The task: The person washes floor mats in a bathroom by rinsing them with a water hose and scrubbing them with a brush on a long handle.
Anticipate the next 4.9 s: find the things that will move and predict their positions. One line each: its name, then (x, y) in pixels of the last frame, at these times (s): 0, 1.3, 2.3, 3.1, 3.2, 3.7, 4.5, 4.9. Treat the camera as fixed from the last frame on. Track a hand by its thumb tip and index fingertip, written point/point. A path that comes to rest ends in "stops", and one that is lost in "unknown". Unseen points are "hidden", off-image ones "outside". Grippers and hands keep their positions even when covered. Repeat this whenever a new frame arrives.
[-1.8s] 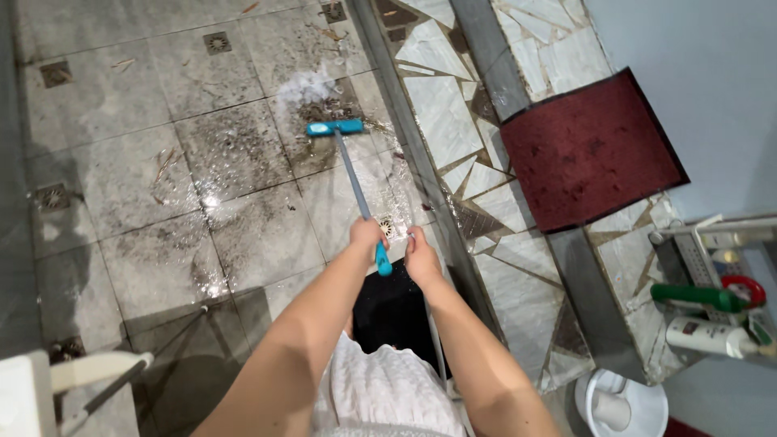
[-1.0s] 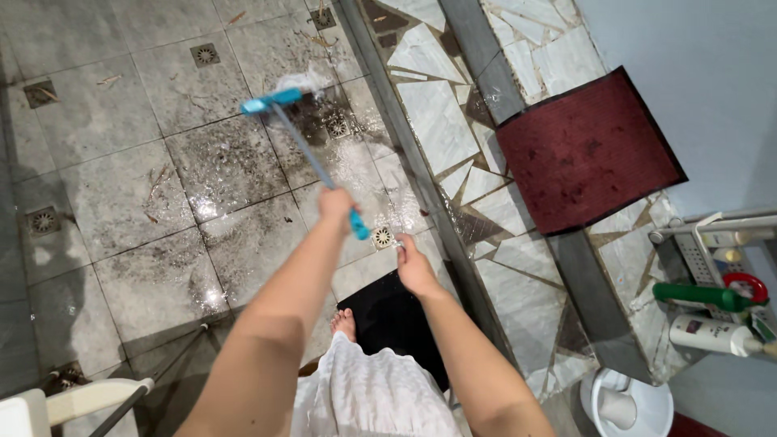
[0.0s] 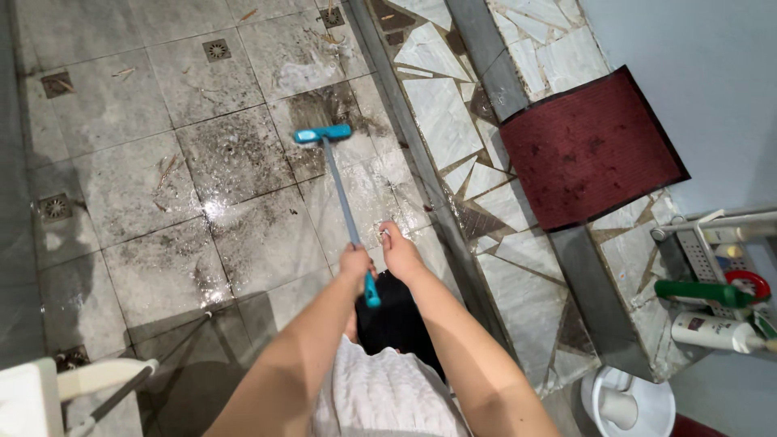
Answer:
teal long-handled scrub brush: (342, 198) (427, 280) (416, 275) (391, 303) (364, 312) (254, 347) (158, 317) (269, 260)
grey water hose: hidden (515, 387) (511, 379) (480, 379) (470, 379) (431, 380) (404, 379) (441, 329)
left hand: (368, 252)/(365, 247) (454, 307)/(459, 313) (444, 302)/(449, 306) (424, 322)/(430, 327) (399, 324)/(408, 331) (297, 333)/(306, 344) (225, 314)/(232, 311) (350, 268)/(361, 267)
right hand: (383, 236)/(382, 228) (493, 293)/(491, 287) (467, 263)/(464, 256) (425, 287)/(420, 285) (401, 295)/(395, 306) (331, 341)/(321, 331) (286, 319)/(286, 315) (367, 286)/(359, 270)

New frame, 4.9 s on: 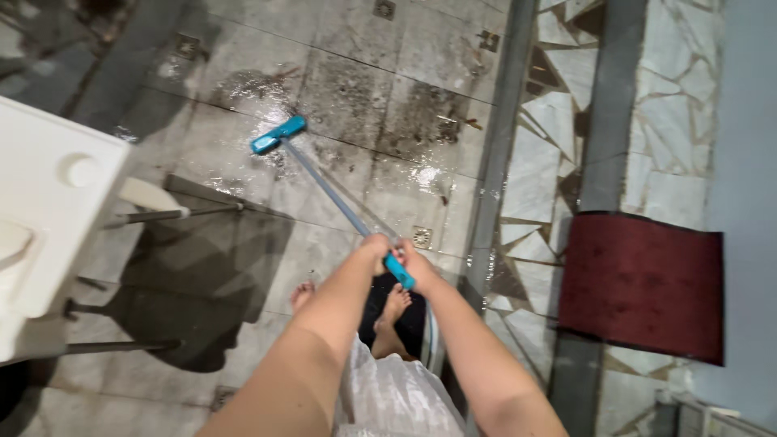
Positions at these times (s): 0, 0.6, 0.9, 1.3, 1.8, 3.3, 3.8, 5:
teal long-handled scrub brush: (328, 191) (392, 150) (308, 126) (241, 71) (269, 71) (474, 107) (450, 75) (289, 17)
grey water hose: (435, 340) (481, 306) (450, 268) (413, 228) (411, 222) (493, 250) (496, 217) (437, 190)
left hand: (386, 241)/(395, 247) (422, 174)/(425, 187) (346, 142)/(351, 149) (265, 66)/(278, 64) (337, 114)/(335, 100) (563, 137)/(557, 138) (522, 88)/(504, 89) (371, 49)/(358, 47)
right hand: (394, 263)/(395, 247) (452, 231)/(453, 220) (412, 196)/(414, 188) (357, 165)/(358, 160) (347, 143)/(347, 134) (480, 172)/(483, 166) (469, 140)/(471, 130) (392, 121)/(395, 120)

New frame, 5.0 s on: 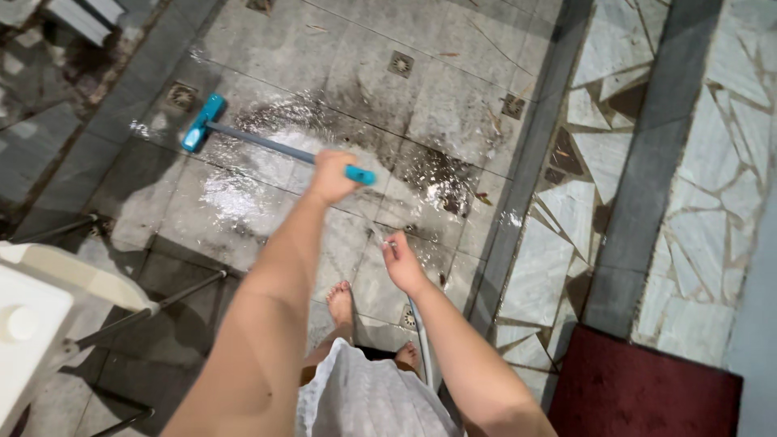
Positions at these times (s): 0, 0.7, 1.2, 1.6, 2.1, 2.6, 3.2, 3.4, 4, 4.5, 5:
teal long-handled scrub brush: (273, 144) (499, 260) (448, 213) (285, 117) (336, 114) (458, 182) (546, 284) (546, 276) (447, 126) (402, 93) (457, 169)
grey water hose: (422, 340) (484, 396) (480, 357) (427, 322) (437, 326) (460, 367) (507, 428) (511, 424) (467, 340) (451, 342) (454, 370)
left hand: (366, 178)/(351, 175) (608, 331)/(602, 325) (527, 228)/(528, 224) (359, 97)/(344, 104) (423, 130)/(416, 122) (544, 248)/(545, 245) (633, 380)/(629, 370) (609, 334)/(627, 333) (514, 152)/(520, 136) (463, 148)/(465, 131) (516, 252)/(512, 246)
right hand: (384, 247)/(388, 244) (482, 302)/(483, 298) (457, 267)/(459, 263) (380, 220)/(384, 220) (405, 227)/(410, 227) (463, 278)/(474, 263) (505, 349)/(510, 338) (523, 341)/(523, 341) (464, 242)/(467, 244) (456, 250)/(459, 254) (466, 274)/(466, 279)

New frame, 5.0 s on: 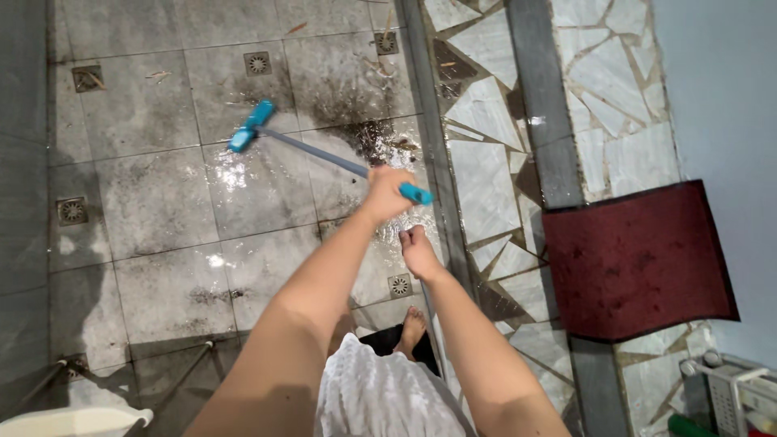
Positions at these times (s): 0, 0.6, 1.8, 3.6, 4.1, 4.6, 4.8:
teal long-handled scrub brush: (321, 153) (450, 232) (341, 130) (401, 236) (319, 382) outside outside
grey water hose: (435, 325) (489, 341) (486, 295) (516, 382) (491, 418) outside outside
left hand: (420, 197)/(413, 194) (529, 295)/(530, 282) (334, 56)/(334, 78) (392, 204)/(389, 203) (317, 358)/(307, 344) outside outside
right hand: (403, 234)/(408, 237) (469, 250)/(473, 249) (469, 167)/(472, 168) (502, 293)/(496, 277) (464, 331)/(461, 315) (377, 394)/(372, 381) (362, 403)/(357, 389)

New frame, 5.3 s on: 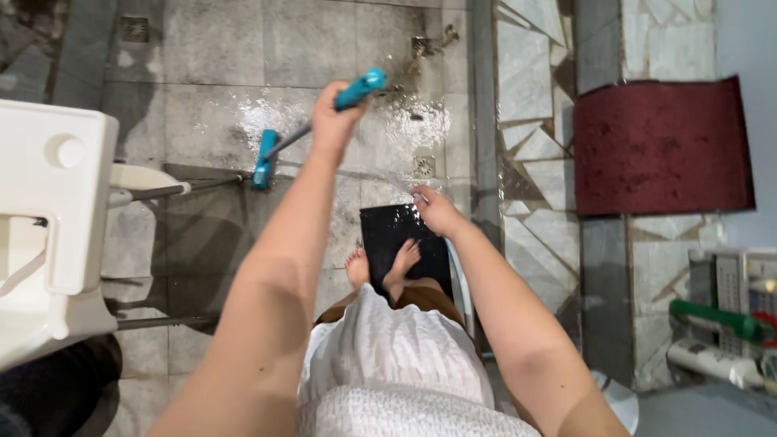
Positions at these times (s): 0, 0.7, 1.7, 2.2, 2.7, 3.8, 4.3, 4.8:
teal long-handled scrub brush: (297, 135) (350, 308) outside outside outside outside outside outside
grey water hose: (464, 291) (459, 389) outside outside outside outside outside outside
left hand: (363, 106)/(355, 96) (396, 283)/(384, 289) outside outside outside outside outside outside
right hand: (416, 200)/(411, 193) (420, 325)/(416, 316) outside/(438, 425) outside outside outside outside/(471, 429) outside

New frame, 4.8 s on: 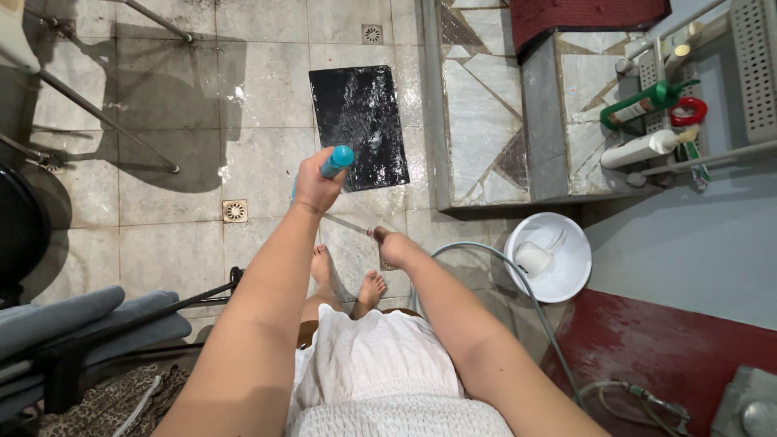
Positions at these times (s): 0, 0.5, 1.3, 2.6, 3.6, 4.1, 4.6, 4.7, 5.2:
teal long-handled scrub brush: (329, 170) (326, 178) (295, 175) (295, 175) (303, 175) (314, 176) (307, 186) (306, 186) (272, 203)
grey water hose: (495, 252) (498, 253) (489, 248) (418, 279) (439, 275) (411, 284) (428, 290) (428, 292) (453, 297)
left hand: (342, 166)/(344, 155) (347, 168)/(343, 165) (315, 153)/(309, 166) (313, 154)/(308, 170) (320, 156)/(313, 171) (329, 164)/(324, 168) (323, 170)/(318, 180) (322, 171)/(316, 182) (290, 186)/(283, 198)
right hand: (380, 245)/(376, 235) (418, 229)/(415, 226) (362, 198)/(360, 198) (403, 213)/(403, 211) (415, 187)/(414, 185) (387, 222)/(386, 216) (408, 223)/(406, 216) (411, 226)/(409, 218) (367, 233)/(366, 230)

